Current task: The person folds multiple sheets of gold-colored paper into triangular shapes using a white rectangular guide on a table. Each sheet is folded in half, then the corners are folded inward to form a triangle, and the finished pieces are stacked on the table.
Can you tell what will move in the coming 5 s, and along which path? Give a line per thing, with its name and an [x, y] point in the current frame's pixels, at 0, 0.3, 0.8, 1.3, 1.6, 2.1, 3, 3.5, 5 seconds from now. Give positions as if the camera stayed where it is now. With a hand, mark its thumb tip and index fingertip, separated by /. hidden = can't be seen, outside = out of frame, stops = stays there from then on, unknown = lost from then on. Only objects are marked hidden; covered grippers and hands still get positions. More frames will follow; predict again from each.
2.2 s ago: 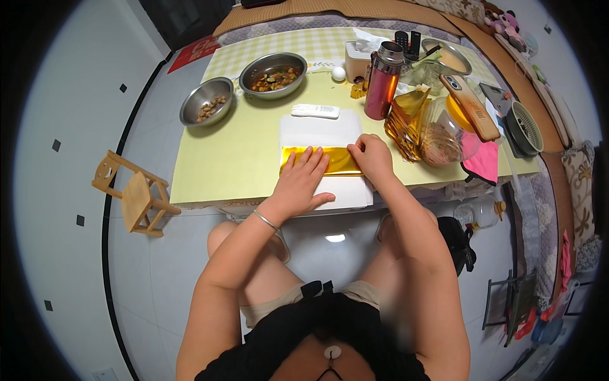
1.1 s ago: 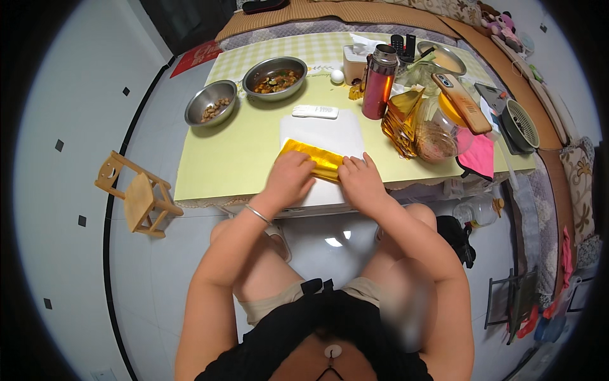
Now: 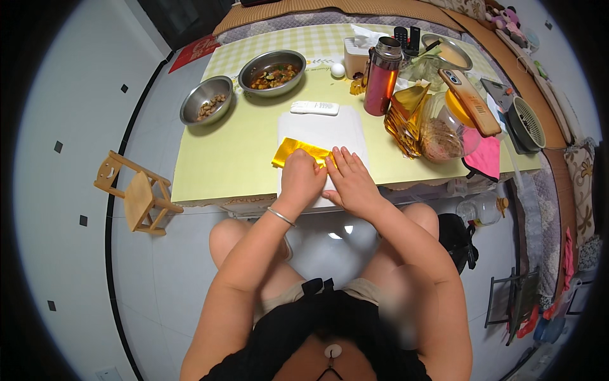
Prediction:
gold foil paper sheet: [312, 155] [311, 160] [311, 177] [310, 176] [309, 174] [307, 176] [314, 178] [320, 183] [315, 173]
left hand: [321, 167]/[312, 171] [283, 180]/[295, 170] [291, 194]/[295, 187] [291, 179]/[287, 162] [288, 181]/[285, 170] [287, 182]/[283, 169] [305, 182]/[296, 169] [311, 180]/[307, 164] [286, 176]/[288, 167]
right hand: [323, 194]/[326, 159] [323, 210]/[314, 173] [334, 200]/[327, 178] [312, 189]/[319, 186] [311, 190]/[319, 189] [312, 187]/[311, 175] [328, 167]/[313, 142] [321, 169]/[306, 156] [345, 175]/[342, 166]

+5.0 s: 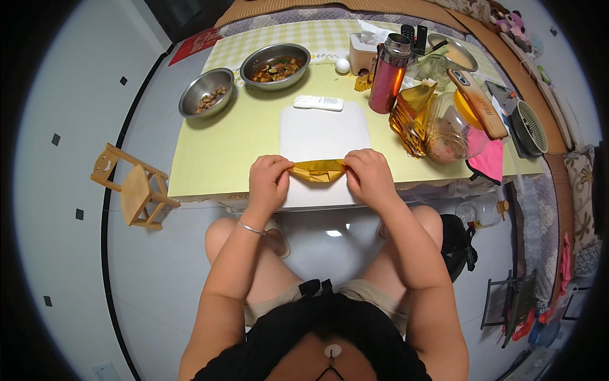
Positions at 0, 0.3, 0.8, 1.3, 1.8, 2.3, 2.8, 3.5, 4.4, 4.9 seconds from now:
gold foil paper sheet: [318, 170] [313, 145] [314, 143] [315, 150] [358, 108] [415, 98] stops
gold foil paper sheet: [324, 148] [324, 148] [324, 148] [324, 148] [324, 148] [324, 148] [318, 159] [321, 164] [322, 147] [322, 146]
left hand: [287, 172]/[290, 163] [280, 155]/[278, 152] [275, 154]/[276, 147] [282, 163]/[280, 158] [330, 137]/[325, 135] [399, 103]/[397, 109] [293, 150]/[292, 145] [286, 169]/[295, 161] [289, 150]/[279, 158] [288, 144]/[281, 143]
right hand: [349, 173]/[346, 164] [347, 156]/[348, 152] [353, 149]/[349, 147] [350, 152]/[348, 152] [398, 134]/[387, 141] [384, 144]/[381, 147] [343, 200]/[339, 172] [346, 171]/[349, 172] [355, 152]/[368, 160] [355, 153]/[367, 160]

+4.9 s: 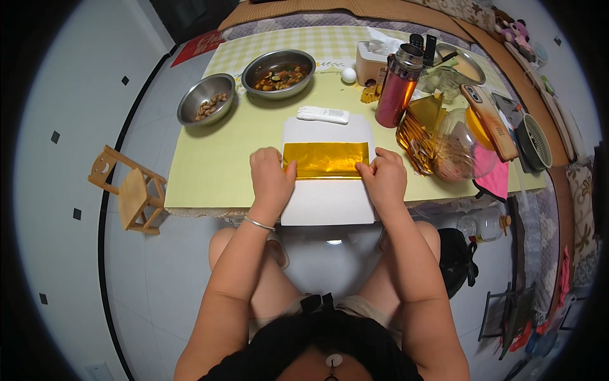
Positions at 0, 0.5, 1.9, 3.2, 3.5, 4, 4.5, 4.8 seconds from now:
gold foil paper sheet: [325, 160] [328, 161] [323, 163] [326, 185] [325, 184] [330, 186] stops
left hand: [290, 157]/[283, 156] [320, 200]/[325, 170] [295, 172]/[291, 136] [288, 185]/[278, 185] [288, 184]/[277, 185] [311, 191]/[329, 184] [309, 203]/[313, 174] [317, 227]/[290, 178]
right hand: [359, 168]/[372, 175] [360, 163]/[372, 145] [364, 160]/[362, 146] [366, 180]/[372, 187] [365, 181]/[374, 188] [351, 184]/[347, 162] [330, 218]/[336, 179] [357, 203]/[355, 179]

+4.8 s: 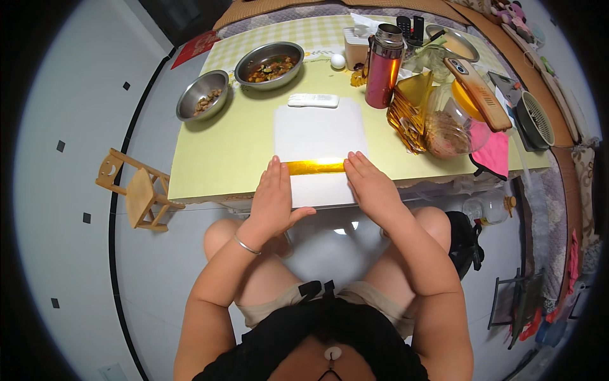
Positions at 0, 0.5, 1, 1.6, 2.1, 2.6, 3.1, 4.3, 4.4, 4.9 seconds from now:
gold foil paper sheet: [316, 167] [323, 165] [321, 160] [322, 162] [322, 153] [321, 147] [320, 147] [318, 152] stops
left hand: [312, 210]/[284, 164] [316, 174]/[310, 168] [282, 166]/[296, 168] [300, 192]/[300, 187] [290, 154]/[287, 155] [328, 178]/[324, 151] [339, 197]/[325, 153] [330, 185]/[325, 164] [330, 182]/[324, 161] [322, 175]/[322, 166]
right hand: [351, 185]/[348, 161] [348, 170]/[345, 165] [365, 175]/[354, 160] [351, 175]/[354, 171] [350, 141]/[359, 141] [349, 139]/[358, 141] [350, 134]/[352, 118] [354, 187]/[343, 163] [354, 181]/[343, 160] [348, 174]/[345, 159]

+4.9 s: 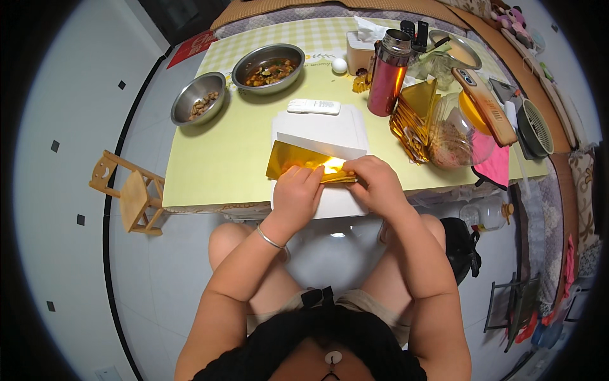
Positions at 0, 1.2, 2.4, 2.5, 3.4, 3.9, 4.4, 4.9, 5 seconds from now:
gold foil paper sheet: [316, 161] [318, 163] [317, 159] [317, 158] [315, 178] [313, 171] stops
left hand: [323, 185]/[323, 176] [301, 176]/[285, 153] [322, 172]/[314, 180] [322, 172]/[314, 180] [285, 209]/[294, 192] [295, 178]/[295, 161] [294, 176]/[292, 150] [292, 177]/[289, 152] [286, 174]/[284, 153]
right hand: [350, 184]/[347, 169] [351, 182]/[351, 176] [326, 209]/[329, 164] [326, 210]/[330, 164] [340, 195]/[332, 186] [314, 191]/[324, 189] [315, 191]/[309, 166] stops

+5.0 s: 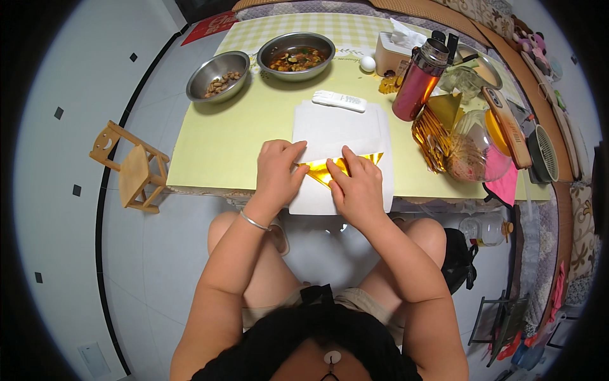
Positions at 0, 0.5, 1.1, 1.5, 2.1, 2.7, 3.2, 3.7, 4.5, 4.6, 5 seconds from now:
gold foil paper sheet: [328, 169] [331, 174] [341, 177] [343, 175] [341, 175] [340, 148] [337, 138] [340, 148] [412, 113] [431, 111] [444, 105]
left hand: [303, 165]/[305, 144] [314, 175]/[311, 166] [326, 168]/[331, 159] [327, 203]/[332, 166] [319, 201]/[321, 167] [306, 159]/[305, 152] [296, 145]/[295, 140] [300, 153]/[300, 154] [397, 123]/[393, 131] [407, 120]/[402, 128] [428, 113]/[422, 120]
right hand: [332, 185]/[330, 162] [346, 174]/[344, 147] [356, 166]/[347, 151] [356, 180]/[361, 152] [358, 199]/[366, 155] [375, 155]/[377, 150] [377, 152]/[376, 148] [374, 156]/[370, 157] [371, 163]/[369, 164] [371, 165]/[369, 166] [360, 173]/[361, 165]

